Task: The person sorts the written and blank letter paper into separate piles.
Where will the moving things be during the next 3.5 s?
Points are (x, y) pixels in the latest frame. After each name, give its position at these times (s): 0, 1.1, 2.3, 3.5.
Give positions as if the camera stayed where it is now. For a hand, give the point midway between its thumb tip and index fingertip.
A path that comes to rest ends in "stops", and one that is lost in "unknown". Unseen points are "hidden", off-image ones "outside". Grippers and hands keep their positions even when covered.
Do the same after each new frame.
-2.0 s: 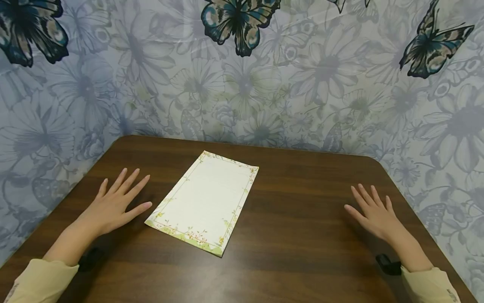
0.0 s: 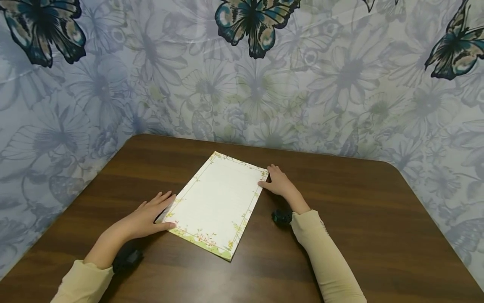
blank floral letter paper: hidden (217, 200) (222, 201) (304, 209)

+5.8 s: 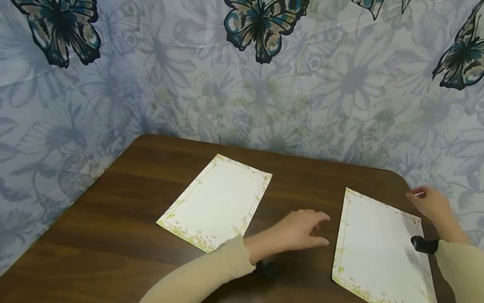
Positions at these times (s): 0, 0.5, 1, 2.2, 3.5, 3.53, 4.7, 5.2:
left hand: (320, 230) (226, 177) (183, 185) (166, 215) (167, 208) stops
right hand: (401, 194) (322, 162) (277, 165) (265, 175) stops

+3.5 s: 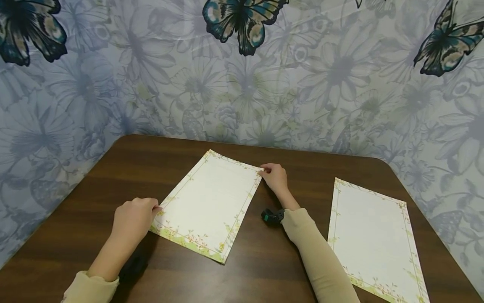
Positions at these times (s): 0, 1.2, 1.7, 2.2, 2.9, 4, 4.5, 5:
blank floral letter paper: (209, 202) (211, 201) (212, 196) (214, 196) (228, 188) (344, 219) (375, 229) (372, 234)
left hand: (152, 213) (154, 214) (153, 212) (154, 210) (165, 206) (281, 239) (321, 251) (324, 246)
right hand: (253, 169) (255, 165) (256, 167) (259, 166) (276, 155) (379, 179) (404, 192) (406, 198)

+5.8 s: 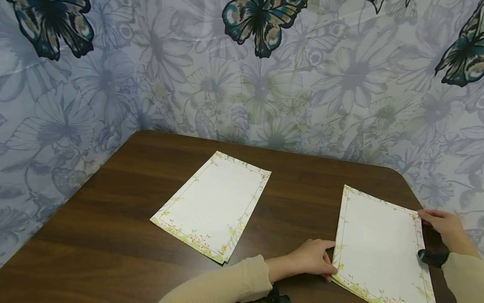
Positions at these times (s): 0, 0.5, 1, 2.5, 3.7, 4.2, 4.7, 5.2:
floral letter paper with writing: (216, 203) (216, 203) (216, 203) (215, 203) (215, 199) (216, 200) (220, 202) (240, 195)
left hand: (331, 257) (331, 259) (299, 235) (159, 205) (156, 217) (157, 216) (158, 214) (177, 209)

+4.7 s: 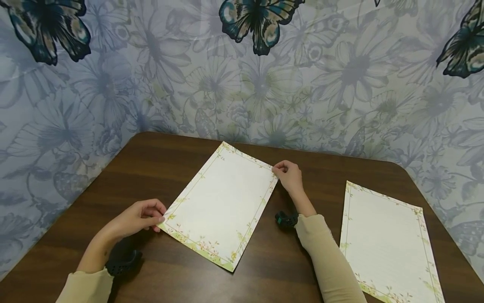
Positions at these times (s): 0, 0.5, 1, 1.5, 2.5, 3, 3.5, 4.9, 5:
floral letter paper with writing: (222, 203) (243, 196) (285, 198) (304, 214) (300, 222) (300, 223) (299, 223) (300, 230) (300, 230)
left hand: (160, 217) (179, 211) (220, 209) (246, 224) (246, 232) (246, 233) (245, 233) (160, 213) (160, 212)
right hand: (268, 169) (291, 159) (331, 157) (340, 174) (329, 185) (329, 185) (331, 183) (249, 176) (249, 176)

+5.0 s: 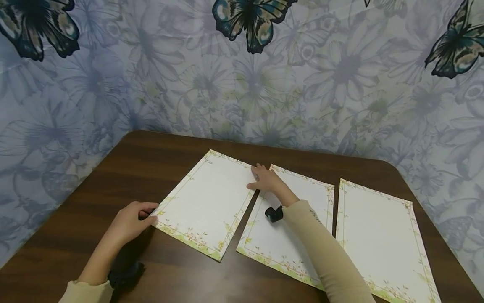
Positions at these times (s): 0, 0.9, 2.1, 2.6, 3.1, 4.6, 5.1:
floral letter paper with writing: (208, 200) (209, 194) (225, 187) (262, 198) (292, 209) (288, 222) (286, 223)
left hand: (152, 213) (152, 217) (161, 211) (197, 216) (228, 229) (237, 234) (237, 235)
right hand: (243, 175) (245, 172) (276, 154) (313, 162) (336, 172) (325, 183) (324, 185)

